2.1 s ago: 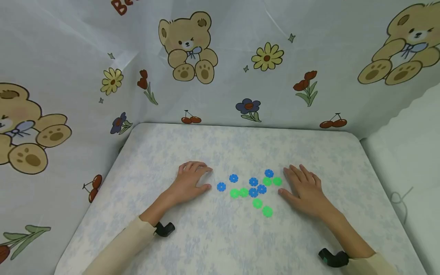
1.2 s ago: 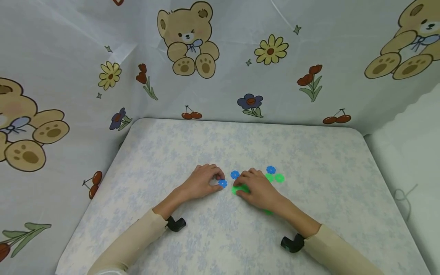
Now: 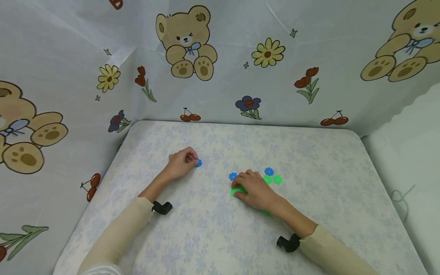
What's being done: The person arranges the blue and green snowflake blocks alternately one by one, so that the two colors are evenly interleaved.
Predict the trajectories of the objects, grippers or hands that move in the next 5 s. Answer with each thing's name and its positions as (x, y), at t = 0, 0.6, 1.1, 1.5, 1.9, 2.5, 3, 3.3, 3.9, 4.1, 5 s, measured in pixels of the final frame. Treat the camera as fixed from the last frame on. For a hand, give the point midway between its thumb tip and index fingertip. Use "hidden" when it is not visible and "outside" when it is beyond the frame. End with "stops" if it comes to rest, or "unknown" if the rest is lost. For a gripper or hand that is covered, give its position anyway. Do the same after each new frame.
blue snowflake block: (198, 163) (188, 155) stops
green snowflake block: (234, 192) (234, 192) (234, 192) (234, 192) (231, 190) (224, 183) (217, 176) (212, 172) (206, 164) (203, 162) (195, 156)
left hand: (200, 160) (191, 152) stops
right hand: (236, 193) (236, 194) (236, 194) (237, 195) (234, 192) (226, 185) (220, 178) (215, 173) (207, 165) (204, 163) (196, 156)

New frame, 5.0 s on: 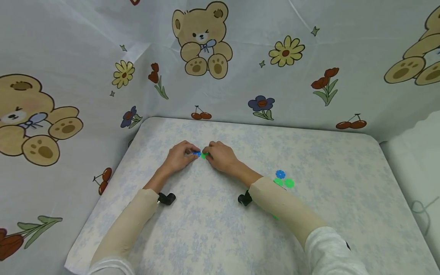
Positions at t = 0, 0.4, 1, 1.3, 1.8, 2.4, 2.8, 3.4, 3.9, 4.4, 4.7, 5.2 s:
blue snowflake block: (243, 178) (243, 178) (243, 178) (243, 178) (244, 178) (239, 173) (234, 169) (227, 164) (222, 160) (217, 157) (214, 157) (212, 156)
right hand: (207, 155) (210, 154) (240, 169) (245, 179) (246, 180) (241, 175) (236, 170) (229, 166) (223, 161) (218, 158) (216, 158) (213, 158)

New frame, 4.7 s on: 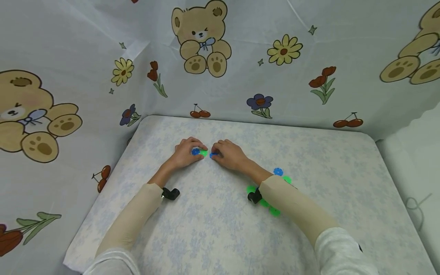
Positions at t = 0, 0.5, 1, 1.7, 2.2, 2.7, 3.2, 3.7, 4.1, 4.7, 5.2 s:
green snowflake block: (252, 189) (252, 189) (252, 189) (252, 189) (253, 189) (250, 185) (244, 178) (239, 171) (234, 166) (228, 160) (223, 157)
left hand: (207, 153) (207, 153) (207, 153) (216, 154) stops
right hand: (214, 156) (212, 156) (223, 154) (253, 184) (254, 192) (251, 188) (246, 180) (240, 172) (235, 167) (229, 161) (223, 158)

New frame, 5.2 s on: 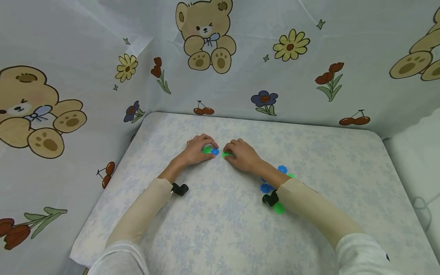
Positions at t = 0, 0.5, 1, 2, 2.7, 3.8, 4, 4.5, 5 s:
blue snowflake block: (264, 180) (264, 180) (264, 180) (264, 180) (267, 177) (254, 166) (250, 164) (241, 160) (235, 157)
right hand: (227, 156) (225, 155) (223, 155) (265, 176) (270, 179) (256, 167) (253, 165) (244, 162) (237, 158)

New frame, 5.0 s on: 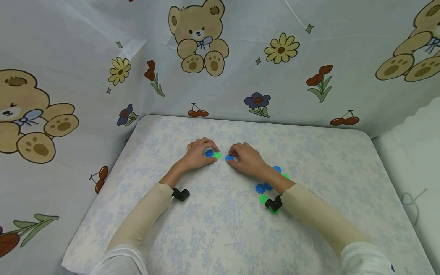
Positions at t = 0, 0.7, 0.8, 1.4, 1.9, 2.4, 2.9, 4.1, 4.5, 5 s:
green snowflake block: (264, 199) (264, 199) (264, 199) (264, 199) (264, 199) (265, 200) (259, 197) (245, 179) (242, 173) (239, 165)
left hand: (220, 156) (220, 156) (220, 156) (222, 156) (230, 156) stops
right hand: (231, 159) (228, 158) (228, 158) (252, 175) (268, 201) (269, 202) (263, 200) (248, 180) (245, 174) (241, 167)

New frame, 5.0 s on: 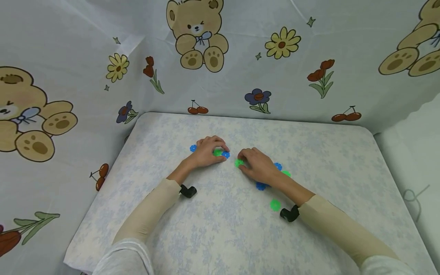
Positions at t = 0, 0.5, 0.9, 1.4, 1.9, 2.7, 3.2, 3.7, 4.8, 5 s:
blue snowflake block: (261, 186) (261, 186) (261, 186) (261, 186) (261, 185) (261, 180) (256, 172) (253, 166) (242, 158) (242, 159)
left hand: (230, 155) (230, 155) (230, 155) (230, 156) (238, 156) stops
right hand: (242, 164) (238, 158) (237, 158) (239, 158) (261, 184) (262, 181) (259, 173) (255, 166) (245, 159) (245, 159)

